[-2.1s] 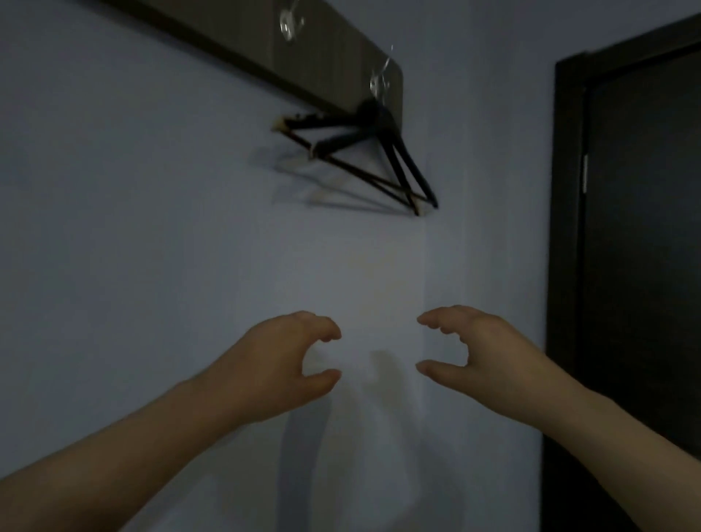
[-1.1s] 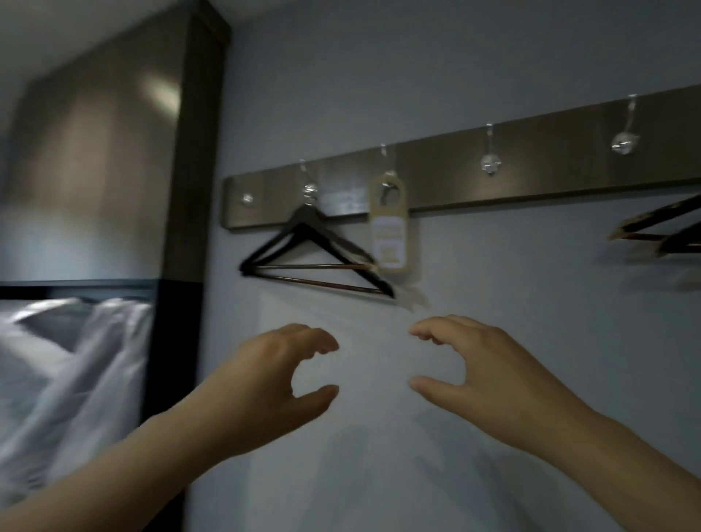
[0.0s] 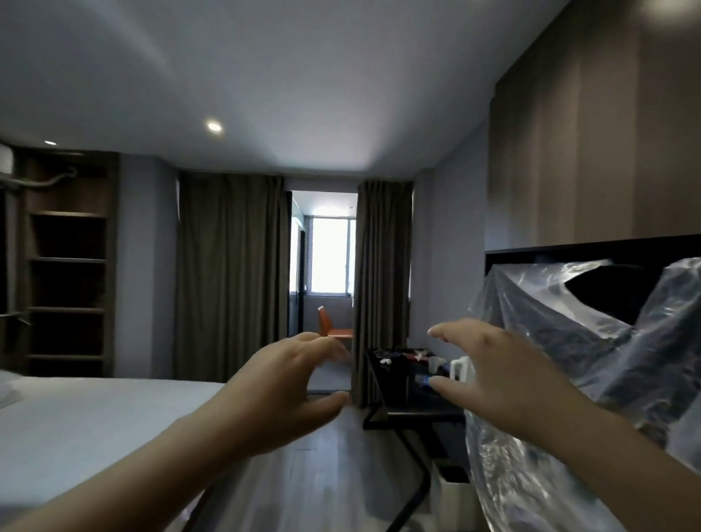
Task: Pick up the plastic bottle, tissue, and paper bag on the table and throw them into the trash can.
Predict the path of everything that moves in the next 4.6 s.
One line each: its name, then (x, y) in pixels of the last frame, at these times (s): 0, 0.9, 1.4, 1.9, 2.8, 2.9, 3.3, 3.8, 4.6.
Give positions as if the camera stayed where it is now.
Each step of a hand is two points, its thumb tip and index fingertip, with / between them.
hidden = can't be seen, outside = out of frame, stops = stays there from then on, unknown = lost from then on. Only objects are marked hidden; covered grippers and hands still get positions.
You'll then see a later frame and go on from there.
left hand: (355, 398)/(362, 353) (353, 337)/(355, 323) (341, 322)/(343, 313) (345, 315)/(347, 308) (352, 310)/(354, 306) (355, 310)/(358, 306) (366, 311)/(367, 309) (370, 315)/(373, 313) (393, 326)/(396, 325)
right hand: (423, 373)/(420, 323) (383, 335)/(384, 318) (363, 322)/(365, 311) (362, 316)/(365, 308) (366, 313)/(370, 308) (370, 314)/(373, 309) (381, 315)/(385, 310) (382, 320)/(386, 318) (407, 333)/(409, 333)

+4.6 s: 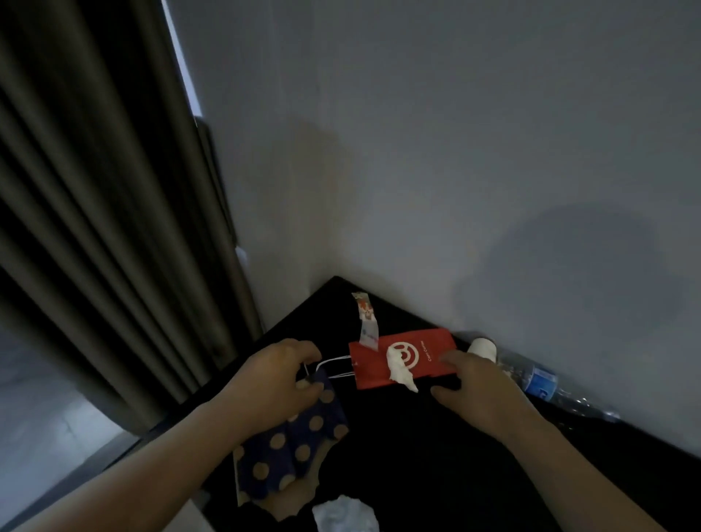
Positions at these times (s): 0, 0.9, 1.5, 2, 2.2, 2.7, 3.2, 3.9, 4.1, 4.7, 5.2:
blue polka-dot paper bag: (288, 444) (288, 444) (288, 444) (288, 444) (288, 444) (286, 436) (287, 437) (300, 417) (305, 417) stops
long printed snack wrapper: (366, 320) (366, 320) (366, 319) (335, 343) (314, 369) (300, 418) (296, 421) (304, 389) (318, 390) stops
small crumpled white tissue: (400, 369) (397, 360) (390, 390) (388, 432) (369, 467) (357, 490) (346, 488) (383, 460) (393, 442) (390, 347) (382, 338)
large crumpled white tissue: (345, 516) (345, 516) (345, 516) (345, 516) (345, 516) (332, 514) outside (370, 503) (378, 482) (392, 386) (399, 388)
left hand: (328, 379)/(328, 350) (353, 340)/(352, 328) (371, 346)/(368, 337) (336, 374)/(336, 367) (319, 404)/(317, 395) (281, 440)/(270, 419) (309, 414)/(267, 403) (326, 433)/(299, 377) (330, 453)/(304, 379) (333, 442)/(307, 381) (326, 436)/(308, 380)
right hand: (433, 388)/(432, 373) (392, 358)/(399, 345) (393, 386)/(403, 375) (393, 439)/(395, 421) (377, 475)/(377, 453) (325, 531)/(342, 459) (350, 531)/(349, 476) (378, 488)/(385, 457) (385, 470)/(395, 442) (396, 379)/(398, 340) (391, 382)/(386, 332)

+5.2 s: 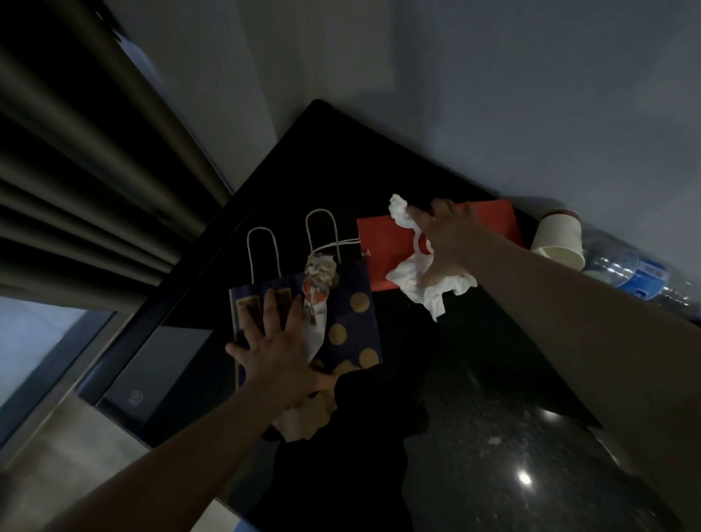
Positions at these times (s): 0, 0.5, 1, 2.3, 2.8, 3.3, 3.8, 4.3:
red paper bag: (438, 241) (442, 301) (429, 361) outside hidden hidden hidden hidden
blue polka-dot paper bag: (306, 338) (305, 314) (302, 309) (610, 444) hidden hidden hidden hidden
long printed snack wrapper: (317, 301) (295, 293) (277, 305) outside hidden hidden hidden hidden
small crumpled white tissue: (403, 214) (436, 243) (435, 306) outside hidden hidden hidden hidden
large crumpled white tissue: (427, 285) (405, 302) (401, 356) outside hidden hidden hidden hidden
left hand: (336, 369)/(298, 291) (321, 365)/(287, 288) (309, 371)/(288, 322) outside unknown
right hand: (421, 286)/(411, 206) (390, 310)/(446, 247) (379, 365)/(449, 311) outside unknown

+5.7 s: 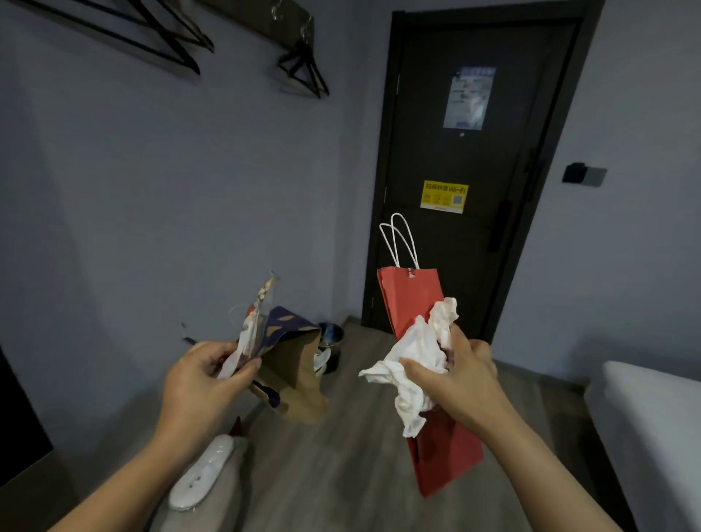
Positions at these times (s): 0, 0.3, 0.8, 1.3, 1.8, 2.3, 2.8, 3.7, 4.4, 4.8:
red paper bag: (428, 378) (396, 328) (359, 291) (363, 268) (354, 278) (343, 299) (345, 328) (337, 344) (310, 364) (307, 374)
blue polka-dot paper bag: (285, 362) (293, 320) (289, 284) (313, 261) (309, 265) (310, 283) (318, 318) (314, 336) (309, 329) (309, 329)
long printed snack wrapper: (251, 327) (267, 293) (272, 271) (299, 255) (298, 269) (305, 297) (311, 332) (307, 352) hidden hidden
small crumpled white tissue: (444, 318) (408, 289) (369, 267) (368, 253) (357, 266) (346, 287) (346, 317) (337, 333) (307, 354) (304, 366)
large crumpled white tissue: (407, 371) (382, 321) (349, 286) (356, 265) (346, 277) (337, 297) (339, 328) (330, 344) (302, 363) (301, 375)
left hand: (258, 360)/(254, 357) (273, 319)/(271, 314) (275, 288)/(274, 284) (301, 267)/(300, 264) (299, 279)/(298, 275) (302, 303)/(297, 303) (310, 338)/(308, 337) (319, 355)/(310, 358) (287, 365)/(280, 363) (285, 367)/(278, 366)
right hand: (403, 363)/(437, 324) (381, 318)/(407, 300) (347, 285)/(373, 277) (354, 263)/(368, 266) (343, 273)/(360, 273) (333, 292)/(349, 295) (334, 322)/(349, 325) (328, 339)/(339, 339) (303, 356)/(308, 361) (299, 370)/(308, 368)

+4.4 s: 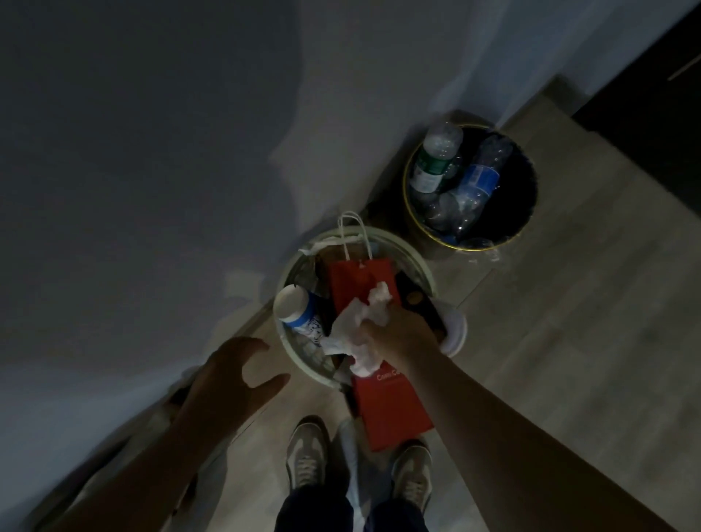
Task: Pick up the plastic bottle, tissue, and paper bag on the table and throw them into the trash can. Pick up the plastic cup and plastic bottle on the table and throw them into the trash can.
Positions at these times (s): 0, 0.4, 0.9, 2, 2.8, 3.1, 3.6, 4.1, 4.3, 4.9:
red paper bag: (378, 353) (364, 346) (370, 345) hidden hidden hidden hidden hidden hidden hidden
small crumpled white tissue: (379, 298) (365, 309) (370, 297) hidden hidden hidden hidden hidden hidden hidden
right hand: (359, 321)/(377, 319) (344, 332)/(377, 309) (371, 323)/(401, 295) unknown

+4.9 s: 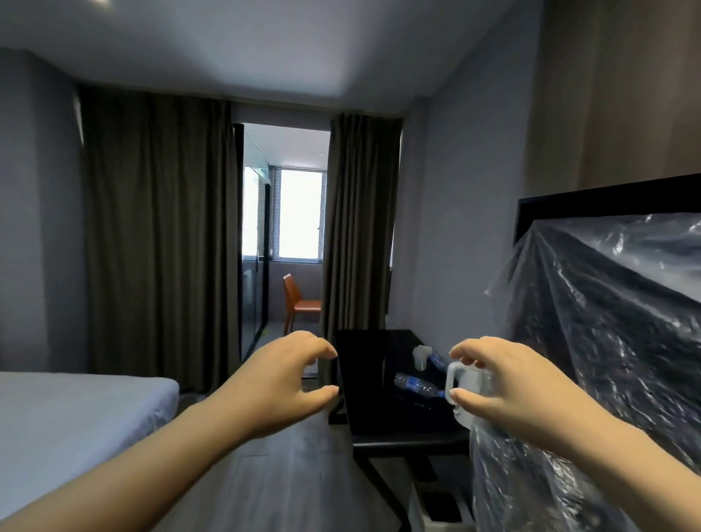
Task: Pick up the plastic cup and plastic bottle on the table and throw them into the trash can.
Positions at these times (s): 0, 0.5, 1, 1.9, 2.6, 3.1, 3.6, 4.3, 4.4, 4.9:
clear plastic cup with straw: (421, 359) (421, 359) (421, 359) (421, 359) (421, 359) (420, 358) (419, 360) (425, 349) (426, 344) (405, 330)
plastic water bottle with blue label: (418, 385) (418, 385) (418, 385) (418, 385) (415, 386) (422, 403) (422, 402) (420, 374) (419, 366) (377, 351)
left hand: (343, 389)/(343, 351) (314, 337)/(320, 319) (327, 317)/(332, 308) (354, 314)/(360, 310) (398, 336)/(405, 335) (417, 354)/(427, 350) (413, 362)/(421, 354) (411, 346)/(423, 340) (411, 342)/(424, 335) (383, 328)/(405, 326)
right hand: (447, 388)/(444, 354) (362, 353)/(366, 335) (359, 329)/(364, 320) (380, 338)/(387, 335) (409, 363)/(418, 368) (415, 379)/(436, 378) (414, 381)/(436, 376) (409, 354)/(427, 346) (408, 347)/(422, 336) (372, 336)/(373, 314)

